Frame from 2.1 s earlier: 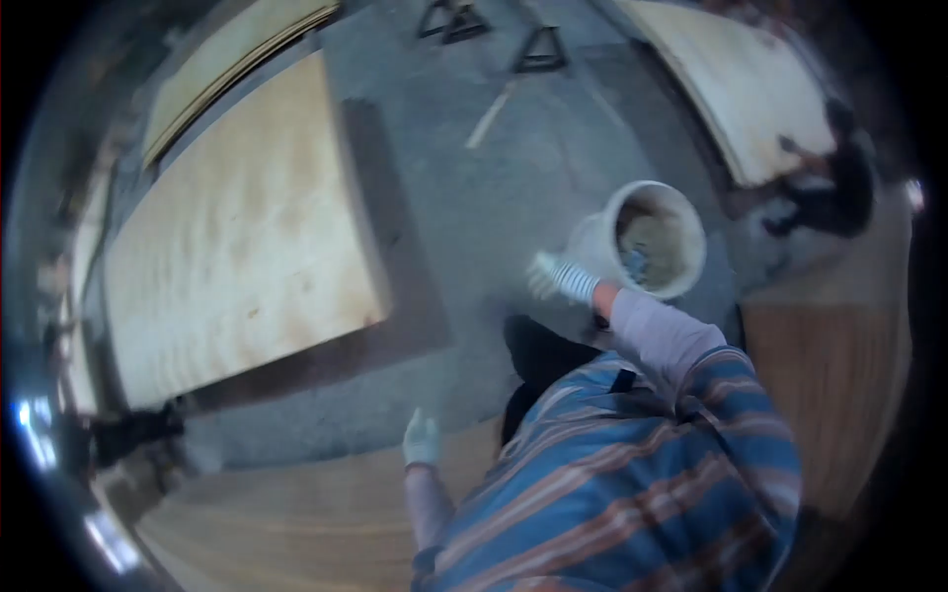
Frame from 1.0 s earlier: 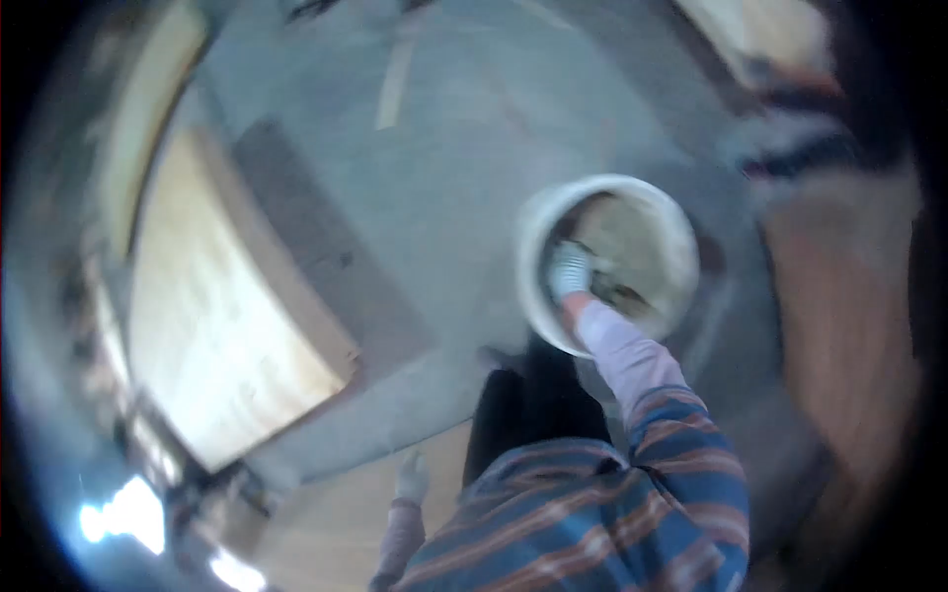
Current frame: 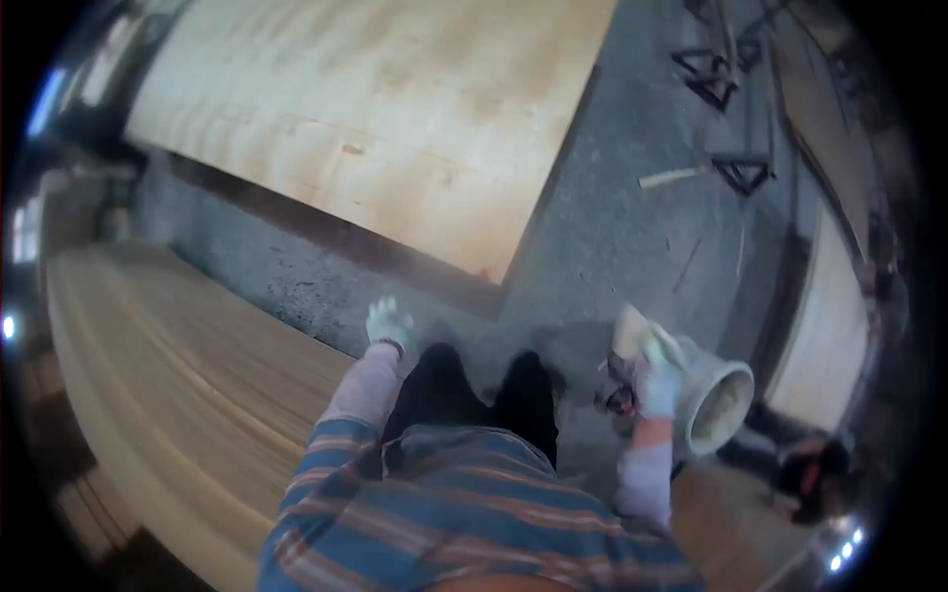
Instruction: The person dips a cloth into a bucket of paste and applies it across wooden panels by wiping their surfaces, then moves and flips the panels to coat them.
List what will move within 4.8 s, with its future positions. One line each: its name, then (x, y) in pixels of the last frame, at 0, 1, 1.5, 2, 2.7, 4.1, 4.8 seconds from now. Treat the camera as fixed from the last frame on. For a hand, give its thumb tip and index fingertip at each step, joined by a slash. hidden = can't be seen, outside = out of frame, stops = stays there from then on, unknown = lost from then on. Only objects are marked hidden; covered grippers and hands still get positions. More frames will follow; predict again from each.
putty scraper loaded with paste: (640, 334) (426, 249) (367, 222) (399, 21) (284, 199) (233, 149) (207, 39)
left hand: (405, 316)/(392, 298) (348, 203)/(359, 163) (326, 178)/(337, 142) (290, 122)/(294, 89) (274, 119)/(284, 88) (216, 117)/(225, 92) (206, 89)/(215, 67)
right hand: (653, 343)/(657, 329) (430, 250)/(439, 246) (374, 233)/(372, 214) (419, 27)/(420, 30) (288, 201)/(295, 192) (232, 156)/(237, 148) (215, 40)/(222, 37)

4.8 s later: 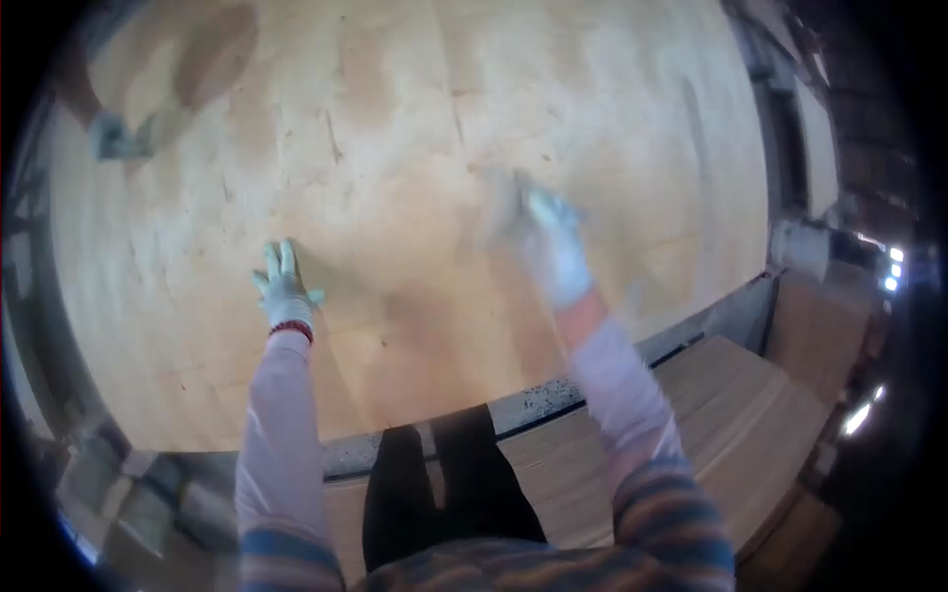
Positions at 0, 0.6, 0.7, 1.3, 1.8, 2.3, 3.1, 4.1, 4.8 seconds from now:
putty scraper loaded with paste: (511, 203) (497, 387) (487, 413) (447, 408) (322, 468) (280, 472) (136, 281) (182, 461) (138, 440)
left hand: (314, 292)/(284, 239) (308, 302)/(287, 253) (309, 309)/(289, 260) (286, 356)/(267, 312) (201, 390)/(184, 354) (188, 401)/(174, 365) (130, 362)/(112, 329) (136, 413)/(118, 386) (105, 411)/(99, 403)
right hand: (533, 194)/(507, 172) (504, 390)/(493, 381) (499, 416)/(493, 405) (449, 415)/(445, 402) (320, 469)/(323, 456) (291, 476)/(283, 467) (133, 281)/(138, 274) (187, 467)/(180, 459) (143, 448)/(138, 440)

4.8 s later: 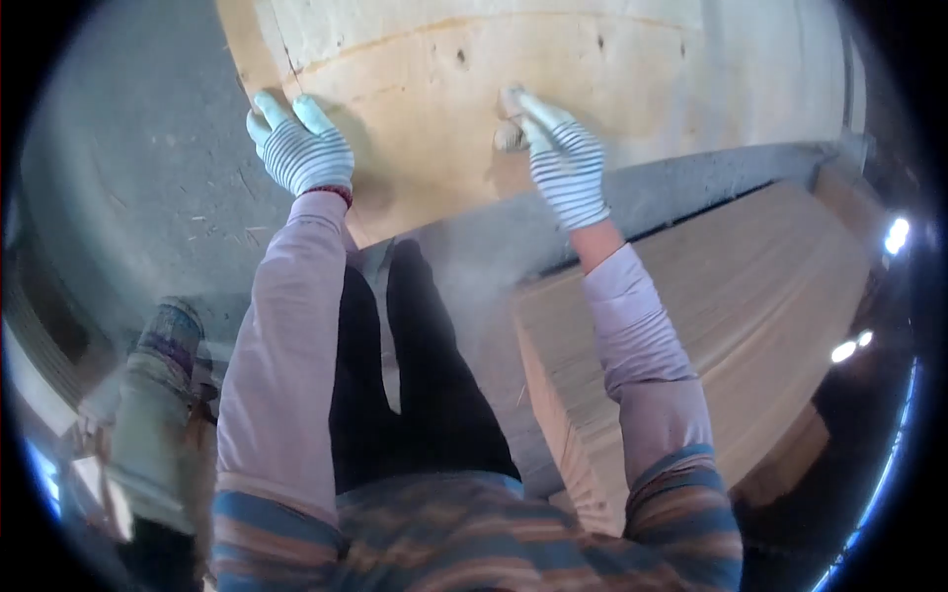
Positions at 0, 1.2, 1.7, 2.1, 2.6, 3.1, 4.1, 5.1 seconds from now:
putty scraper loaded with paste: (515, 118) outside (322, 289) (595, 498) outside (696, 547) (767, 470) (726, 524)
left hand: (304, 98)/(261, 97) (264, 97)/(238, 101) (292, 225)/(335, 231) (581, 463)/(581, 449) (741, 481)/(764, 455) (746, 489)/(751, 489) (784, 450)/(785, 453) (771, 469)/(768, 476)
right hand: (532, 137)/(528, 111) outside (342, 312)/(333, 295) (574, 514)/(593, 501) outside/(659, 588) (699, 549)/(699, 545) (767, 469)/(767, 468) (730, 524)/(723, 523)

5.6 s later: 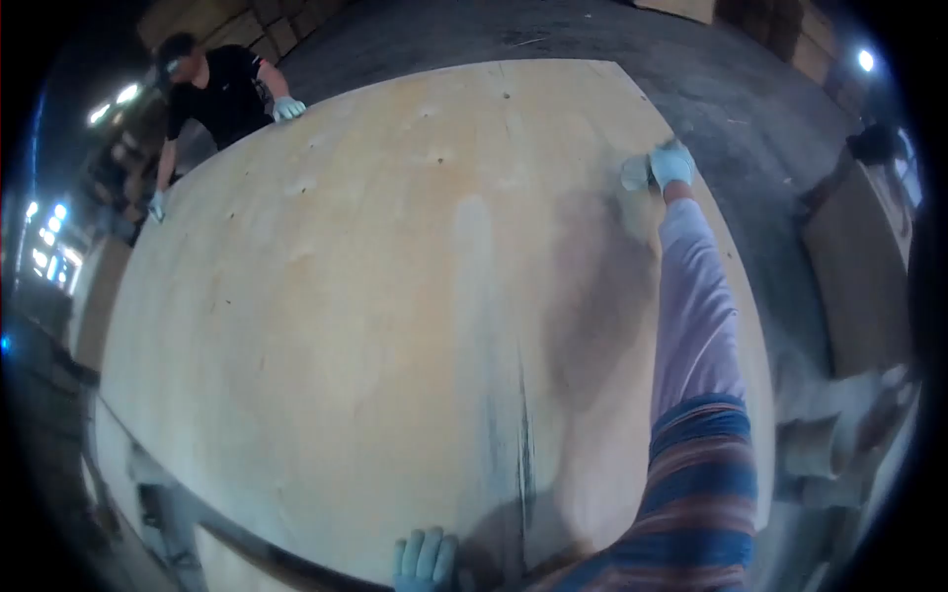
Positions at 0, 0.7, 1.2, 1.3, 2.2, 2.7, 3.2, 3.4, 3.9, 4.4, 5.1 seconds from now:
putty scraper loaded with paste: (641, 172) outside (244, 488) (252, 453) (250, 244) (169, 452) (139, 430) (136, 425) (113, 321) (129, 310) (86, 389)
left hand: (463, 561)/(450, 538) outside/(310, 589) (266, 581)/(263, 570) (244, 571)/(241, 560) (165, 451)/(161, 431) (153, 475)/(146, 462) (135, 472)/(131, 467) (118, 451)/(114, 444) (113, 403)/(111, 396) (110, 401)/(109, 393) (92, 383)/(89, 377)
right hand: (641, 140)/(645, 142) outside (243, 490)/(243, 476) (246, 450)/(247, 436) (240, 233)/(251, 222) (171, 460)/(168, 448) (132, 426)/(139, 419) (134, 430)/(138, 420) (111, 320)/(113, 317) (128, 315)/(132, 311) (84, 386)/(86, 381)

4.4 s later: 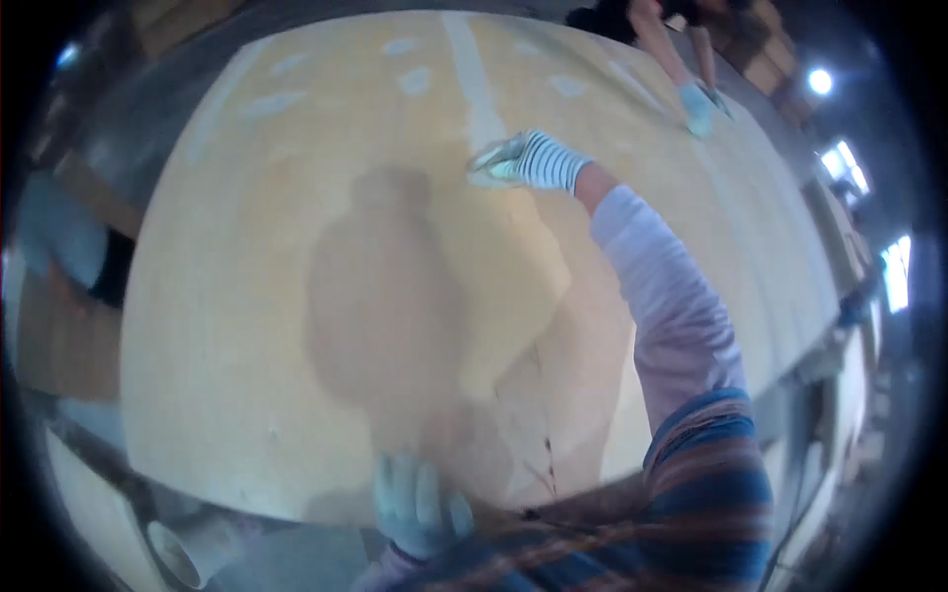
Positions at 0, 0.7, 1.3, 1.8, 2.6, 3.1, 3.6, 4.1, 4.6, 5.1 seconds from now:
putty scraper loaded with paste: (489, 167) (281, 550) (174, 502) (201, 146) (100, 477) (172, 589) hidden hidden hidden hidden
large plywood panel: (541, 215) (541, 215) (541, 215) (541, 215) (541, 215) (541, 215) (541, 215) (541, 215) outside outside
left hand: (441, 493)/(435, 473) (117, 463)/(102, 446) (117, 439)/(117, 416) (102, 421)/(108, 404) (92, 417)/(93, 402) (124, 475)/(134, 481) (144, 463)/(154, 462) outside (181, 552)/(214, 562) (212, 525)/(238, 523)
right hand: (490, 179)/(482, 174) (278, 552)/(265, 519) (164, 492)/(166, 472) (196, 134)/(204, 129) (106, 496)/(102, 483) (173, 591)/outside (201, 563)/(205, 563) outside/(261, 587) outside/(236, 590) outside/(238, 582)

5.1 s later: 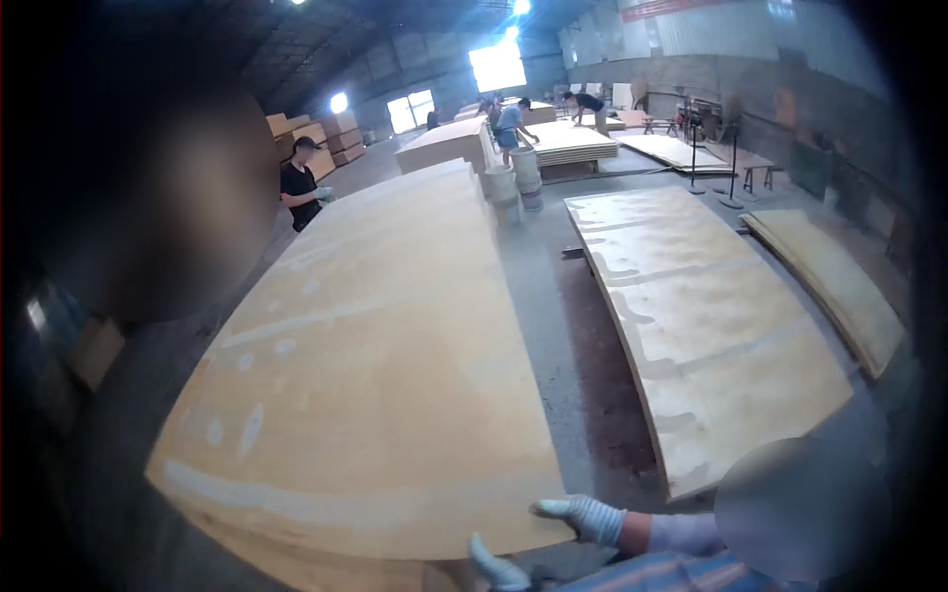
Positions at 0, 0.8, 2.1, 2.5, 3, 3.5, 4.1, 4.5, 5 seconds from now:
large plywood panel: (378, 303) (411, 307) (407, 305) (466, 282) (476, 210) (686, 201) (741, 338) stops
left hand: (470, 535)/(477, 521) (403, 588)/(384, 585) (329, 517)/(304, 501) (292, 514)/(274, 514) (368, 331)/(320, 314) (778, 285)/(752, 233) (625, 519)/(616, 496) (590, 537)/(588, 531) outside
right hand: (539, 504)/(529, 511) (537, 511)/(523, 512) (687, 443)/(687, 444) (706, 443)/(699, 459) (627, 491)/(617, 508) (649, 479)/(622, 487) (675, 523)/(654, 525) unknown

